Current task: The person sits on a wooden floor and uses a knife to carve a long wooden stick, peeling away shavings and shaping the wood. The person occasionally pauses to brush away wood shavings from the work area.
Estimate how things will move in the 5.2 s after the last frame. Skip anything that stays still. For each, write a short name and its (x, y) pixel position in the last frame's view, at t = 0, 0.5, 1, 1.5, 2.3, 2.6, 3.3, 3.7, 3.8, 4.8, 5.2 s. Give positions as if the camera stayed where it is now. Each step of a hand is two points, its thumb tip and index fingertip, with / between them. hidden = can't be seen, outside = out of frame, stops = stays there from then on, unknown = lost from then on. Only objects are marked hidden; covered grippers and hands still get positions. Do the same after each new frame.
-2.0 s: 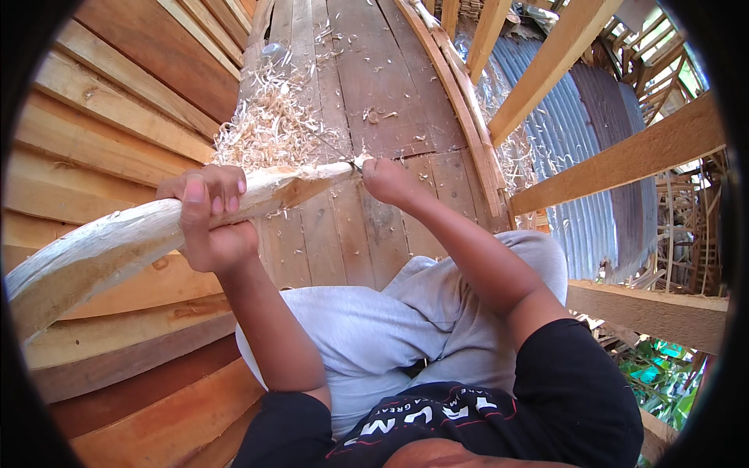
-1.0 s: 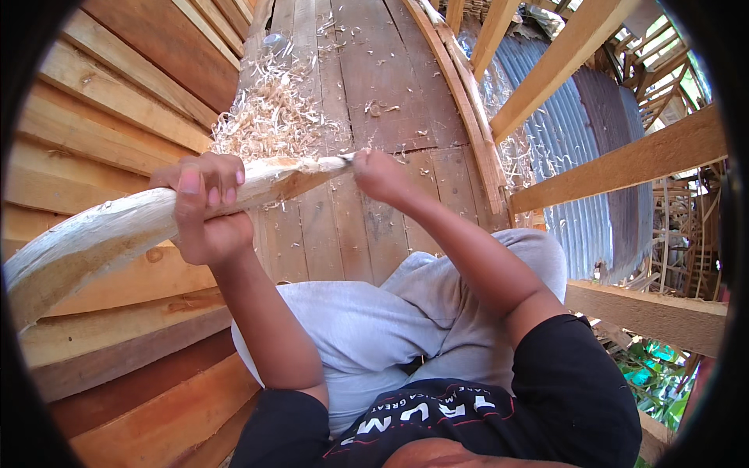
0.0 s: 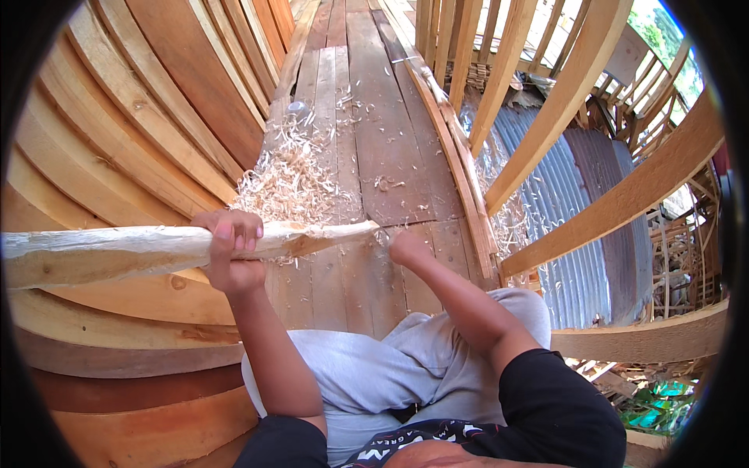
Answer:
long peeled wooden stick: (208, 246) (213, 269) (237, 262) (234, 251) (239, 256) (243, 254) stops
carving knife: (386, 239) (383, 211) (393, 211) (371, 217) (363, 222) (365, 216) (387, 215) (392, 216) (386, 217) (355, 220) (358, 220)
left hand: (222, 227)/(221, 234) (278, 239)/(273, 247) (287, 259)/(281, 257) (269, 239)/(262, 231) (281, 250)/(270, 245) (278, 251)/(267, 246) (283, 249)/(273, 244) (281, 253)/(271, 248) (280, 253)/(270, 248) (269, 249)/(259, 244) (272, 248)/(260, 245)
right hand: (395, 240)/(398, 243) (388, 201)/(393, 217) (403, 210)/(406, 223) (383, 213)/(388, 225) (377, 214)/(381, 225) (381, 212)/(385, 227) (399, 212)/(401, 224) (399, 213)/(400, 224) (399, 214)/(399, 222) (372, 215)/(377, 231) (372, 218)/(376, 231)

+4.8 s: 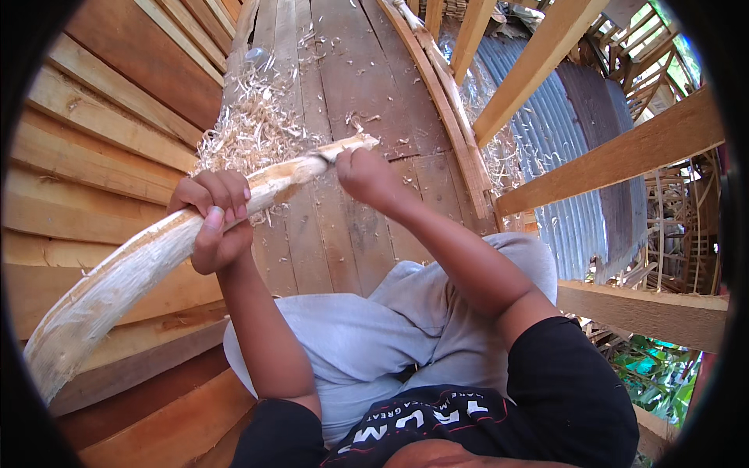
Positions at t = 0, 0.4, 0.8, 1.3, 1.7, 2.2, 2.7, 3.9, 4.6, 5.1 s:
carving knife: (331, 163) (335, 162) (352, 156) (390, 151) (370, 147) (347, 156) (336, 161) (336, 159) (361, 151) (358, 153)
left hand: (217, 218)/(207, 213) (221, 216)/(209, 214) (222, 217)/(210, 213) (231, 206)/(221, 203) (206, 190)/(202, 191) (210, 197)/(205, 198) (206, 201)/(200, 203) (214, 198)/(204, 200) stops
right hand: (350, 155)/(359, 172) (350, 158)/(358, 172) (359, 157)/(365, 169) (396, 154)/(404, 162) (384, 149)/(384, 162) (360, 154)/(367, 167) (348, 153)/(358, 170) (347, 147)/(355, 163) (369, 144)/(374, 159) (365, 155)/(371, 164)

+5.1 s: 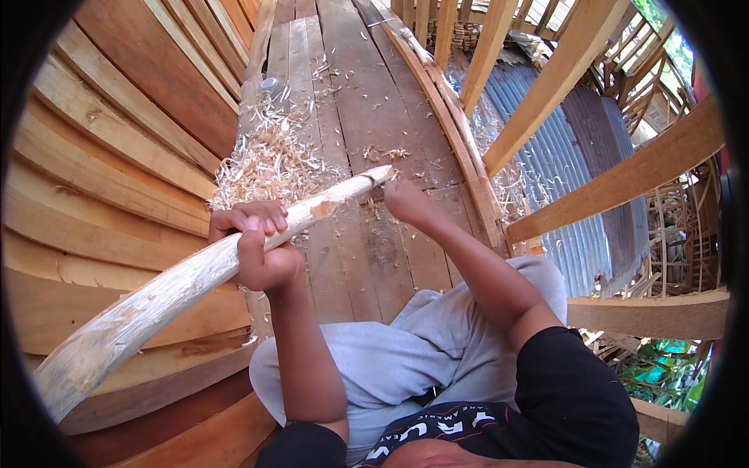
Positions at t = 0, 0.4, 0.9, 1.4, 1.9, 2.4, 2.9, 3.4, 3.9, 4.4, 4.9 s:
carving knife: (376, 186) (378, 185) (361, 191) (348, 195) (366, 184) (353, 189) (375, 183) (359, 192) (372, 185) (387, 179) (408, 163)
right hand: (383, 188)/(387, 196) (386, 181)/(389, 197) (374, 184)/(379, 203) (363, 190)/(366, 204) (373, 180)/(377, 197) (367, 179)/(372, 196) (390, 178)/(390, 193) (376, 186)/(379, 197) (381, 183)/(382, 195) (400, 182)/(399, 188) (412, 153)/(419, 173)

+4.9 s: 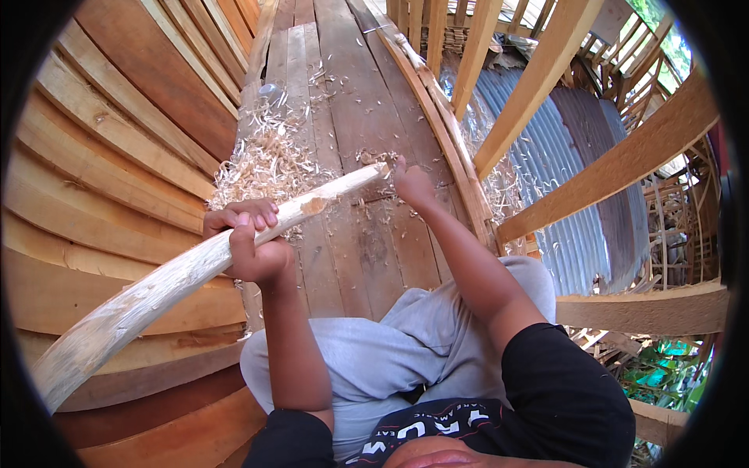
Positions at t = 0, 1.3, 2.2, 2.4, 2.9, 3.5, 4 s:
long peeled wooden stick: (213, 254) (204, 259) (214, 261) (227, 272) (198, 290) (196, 294) (190, 249)
carving knife: (396, 167) (374, 171) (398, 170) (404, 162) (474, 125) (448, 163) (427, 192)
left hand: (244, 221)/(236, 223) (236, 220)/(229, 225) (253, 219)/(243, 223) (265, 232)/(252, 235) (184, 274)/(181, 273) (182, 284)/(180, 279) (202, 242)/(193, 243)
right hand: (399, 157)/(407, 177) (375, 172)/(392, 192) (394, 162)/(406, 181) (399, 153)/(407, 176) (444, 133)/(454, 147) (433, 178)/(440, 177) (380, 209)/(389, 207)

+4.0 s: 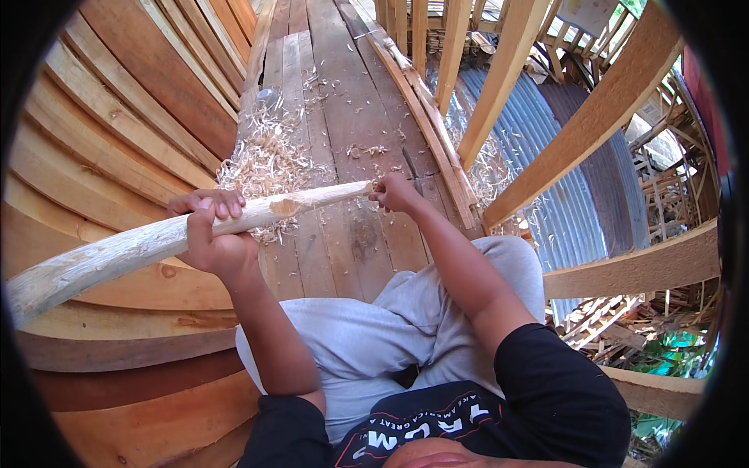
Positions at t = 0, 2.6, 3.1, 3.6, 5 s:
long peeled wooden stick: (193, 229) (212, 190) (213, 186) (203, 192) (196, 202)
right hand: (370, 199)/(379, 198) (333, 207)/(331, 198) (335, 207)/(333, 200) (330, 208)/(327, 196) (387, 146)/(376, 72)

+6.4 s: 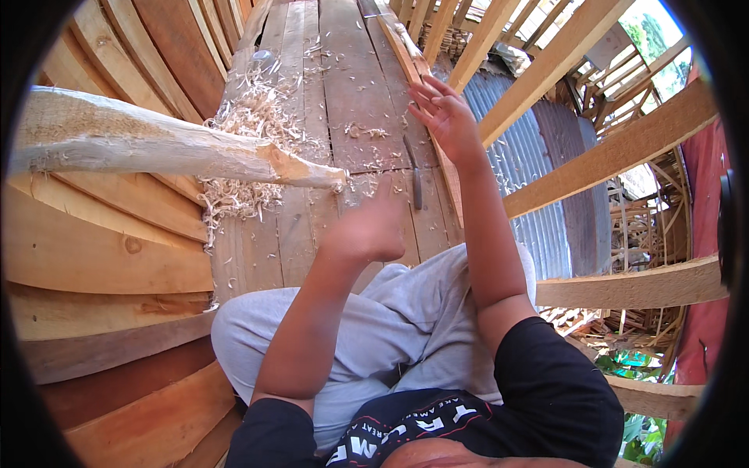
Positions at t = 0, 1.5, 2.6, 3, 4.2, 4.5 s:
small clump of wood shavings: (366, 132) (356, 131) (386, 114) hidden hidden hidden
left hand: (389, 235)/(400, 196) (393, 224)/(384, 193) (399, 233)/(395, 207) (398, 227)/(390, 201) (403, 239)/(400, 214) (395, 237)/(392, 210)
right hand: (438, 101)/(425, 78) (356, 144)/(354, 137) (368, 115)/(370, 112) (366, 124)/(351, 117) (402, 62)/(408, 65) (343, 60)/(343, 55)

